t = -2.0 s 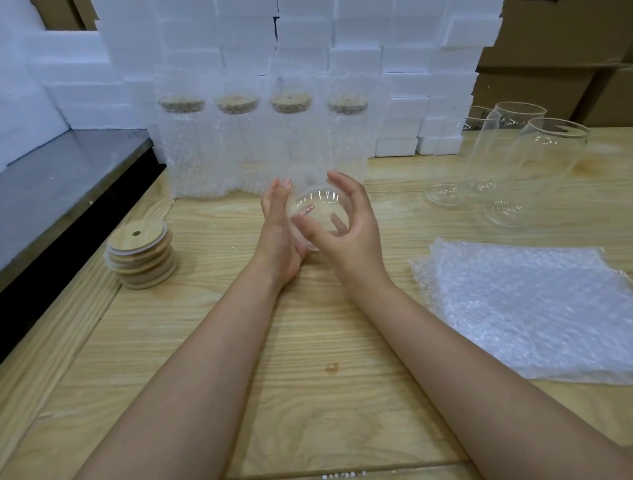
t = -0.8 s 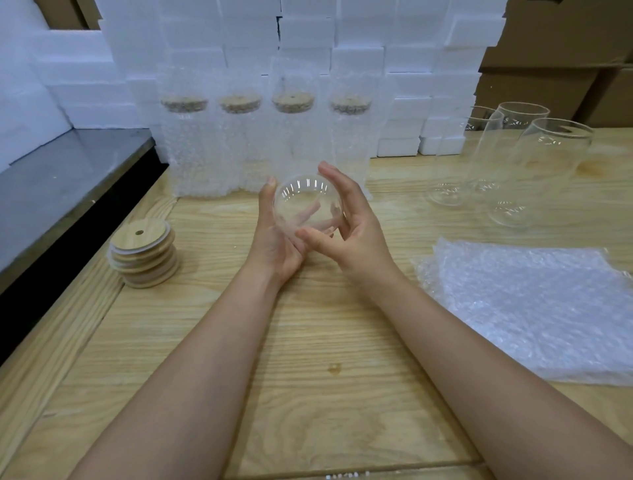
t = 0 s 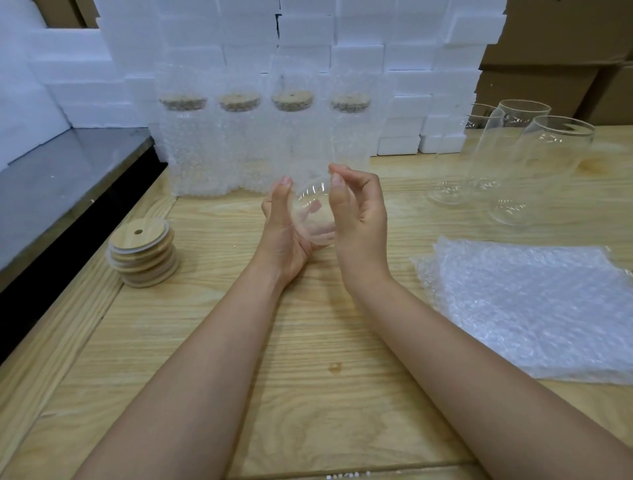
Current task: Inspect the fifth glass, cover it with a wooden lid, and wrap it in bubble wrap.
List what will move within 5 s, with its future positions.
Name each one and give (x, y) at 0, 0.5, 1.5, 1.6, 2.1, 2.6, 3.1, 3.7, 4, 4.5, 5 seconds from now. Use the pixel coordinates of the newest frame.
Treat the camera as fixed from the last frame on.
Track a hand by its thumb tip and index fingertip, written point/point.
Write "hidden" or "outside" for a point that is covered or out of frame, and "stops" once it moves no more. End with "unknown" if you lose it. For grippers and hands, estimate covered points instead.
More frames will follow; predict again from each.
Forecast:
clear drinking glass: (319, 210) (312, 205) (308, 210) (312, 211) (312, 196) (305, 209) (312, 191) (317, 186) (313, 182) (318, 177) (314, 181)
left hand: (305, 173)/(312, 184) (279, 170)/(289, 185) (279, 172)/(321, 182) (281, 173)/(321, 187) (268, 172)/(331, 181) (273, 176)/(289, 162) (286, 161)/(298, 164) (305, 171)/(312, 168) (295, 174)/(282, 160) (301, 172)/(329, 165) (300, 178)/(330, 169)
right hand: (328, 182)/(331, 174) (283, 226)/(320, 167) (313, 192)/(323, 180) (317, 184)/(327, 177) (346, 171)/(320, 157) (304, 210)/(324, 186) (285, 227)/(343, 212) (333, 209)/(324, 223) (307, 210)/(351, 199) (316, 211)/(353, 202) (344, 208)/(337, 218)

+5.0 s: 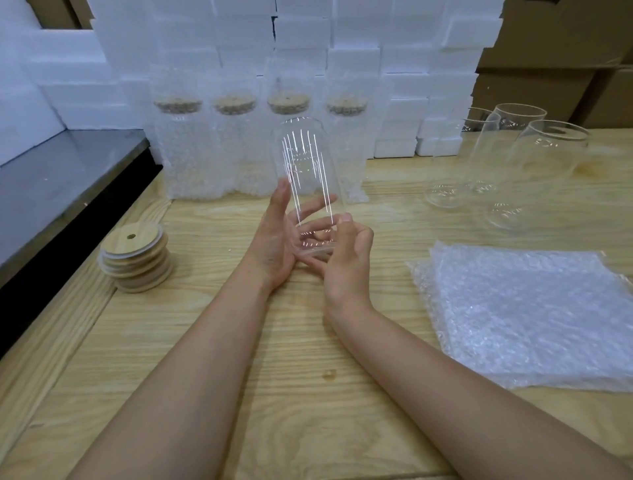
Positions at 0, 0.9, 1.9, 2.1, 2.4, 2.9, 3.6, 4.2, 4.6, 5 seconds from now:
clear drinking glass: (309, 186) (315, 186) (317, 191) (318, 189) (326, 193) (319, 191) (325, 190) (315, 186) (323, 185) (320, 189)
left hand: (294, 183)/(325, 174) (291, 177)/(305, 160) (300, 182)/(299, 161) (291, 181)/(299, 160) (312, 176)/(307, 167) (312, 189)/(293, 162) (306, 180)/(319, 183) (307, 184)/(303, 177) (294, 177)/(299, 172) (303, 179)/(321, 182)
right hand: (340, 212)/(333, 223) (341, 213)/(340, 213) (298, 219)/(344, 205) (322, 211)/(347, 208) (349, 211)/(347, 220) (304, 208)/(348, 200) (353, 213)/(342, 217) (291, 215)/(344, 199) (321, 210)/(349, 204) (340, 211)/(338, 218)

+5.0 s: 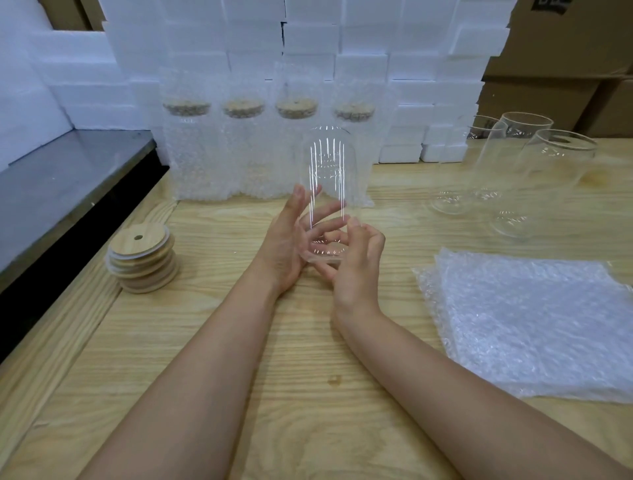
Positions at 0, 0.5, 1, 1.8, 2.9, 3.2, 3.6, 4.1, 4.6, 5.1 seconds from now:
clear drinking glass: (327, 194) (326, 195) (329, 195) (328, 197) (338, 206) (328, 203) (319, 213) (326, 204) (330, 216) (338, 212)
left hand: (313, 184)/(327, 186) (319, 191)/(317, 183) (313, 187)/(313, 173) (330, 223)/(316, 179) (352, 241)/(319, 171) (351, 241)/(313, 177) (350, 240)/(308, 178) (351, 241)/(310, 172) (349, 240)/(314, 173) (348, 241)/(321, 168)
right hand: (347, 216)/(344, 223) (301, 221)/(350, 210) (344, 212)/(339, 221) (297, 237)/(346, 193) (314, 241)/(349, 184) (315, 238)/(351, 180) (326, 236)/(347, 179) (314, 238)/(348, 179) (317, 234)/(345, 183) (322, 237)/(348, 187)

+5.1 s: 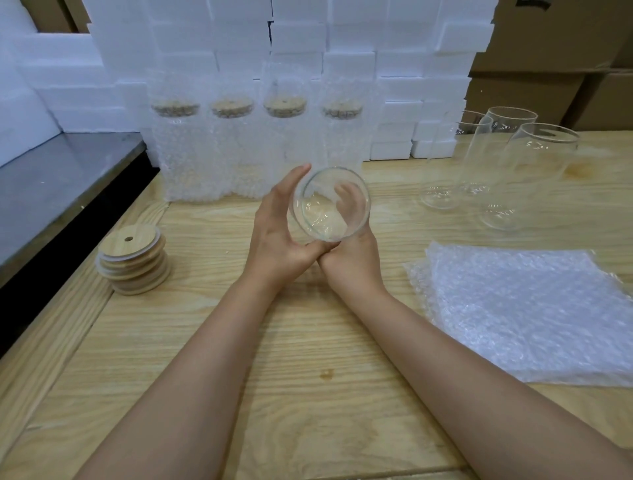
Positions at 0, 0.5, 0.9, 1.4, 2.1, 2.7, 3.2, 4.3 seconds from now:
clear drinking glass: (327, 209) (310, 202) (309, 213) (320, 204) (323, 204) (322, 203) (321, 201) (324, 208)
round wooden lid: (129, 240) (129, 240) (129, 240) (129, 240) (129, 240) (169, 193) (216, 137) (326, 157)
left hand: (338, 237)/(309, 166) (340, 235)/(303, 171) (338, 235)/(289, 174) (341, 236)/(292, 159) (322, 211)/(298, 183) (166, 240)/(155, 207) (243, 115)/(218, 107) (360, 163)/(345, 144)
right hand: (313, 234)/(337, 185) (314, 231)/(336, 171) (318, 238)/(334, 173) (296, 239)/(347, 166) (290, 238)/(351, 174) stops

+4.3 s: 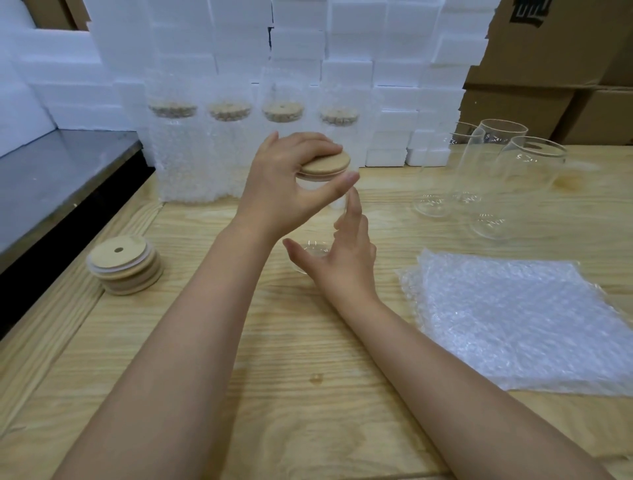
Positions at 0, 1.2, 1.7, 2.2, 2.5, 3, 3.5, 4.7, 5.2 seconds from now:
clear drinking glass: (318, 213) (310, 205) (309, 203) (309, 203) (309, 203) (309, 203) (309, 203) (387, 164) (368, 177)
round wooden lid: (321, 163) (314, 150) (312, 150) (312, 150) (312, 150) (312, 150) (312, 150) (413, 109) (381, 115)
bubble wrap pouch: (514, 319) (522, 319) (489, 254) (363, 292) (367, 291) (369, 293) (369, 296) (366, 294) (345, 271)
left hand: (354, 170)/(340, 150) (314, 230)/(281, 190) (265, 204)/(242, 180) (319, 235)/(324, 203) (321, 258)/(338, 235) (315, 244)/(343, 243) (320, 247)/(330, 243) (321, 233)/(323, 233) (331, 212)/(313, 215)
right hand: (281, 240)/(348, 182) (570, 301)/(575, 297) (530, 197)/(545, 197) (363, 235)/(343, 230) (358, 237)/(346, 231) (372, 246)/(371, 249) (311, 183)/(350, 117) (375, 132)/(417, 102) (344, 143)/(385, 104)

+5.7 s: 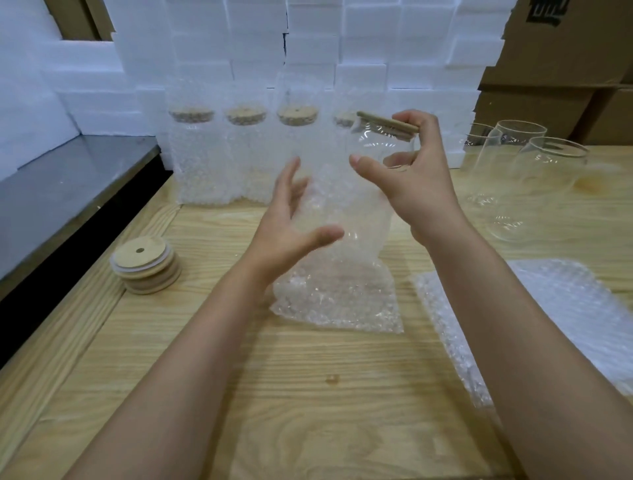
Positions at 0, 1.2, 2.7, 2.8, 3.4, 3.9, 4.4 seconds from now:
clear drinking glass: (368, 186) (351, 202) (302, 187) (304, 188) (353, 186) (335, 189) (338, 194)
round wooden lid: (388, 125) (358, 137) (305, 125) (308, 126) (358, 125) (338, 125) (343, 135)
bubble wrap pouch: (338, 247) (339, 224) (302, 177) (304, 178) (358, 174) (340, 177) (338, 178)
left hand: (354, 232)/(302, 158) (350, 247)/(334, 213) (322, 216)/(313, 189) (325, 217)/(312, 192) (307, 197)/(306, 172) (309, 199)/(314, 198) (322, 210)/(302, 189)
right hand: (350, 152)/(391, 115) (327, 169)/(365, 125) (336, 214)/(329, 200) (332, 212)/(330, 196) (333, 204)/(354, 187) (338, 202)/(335, 185) (351, 200)/(358, 183)

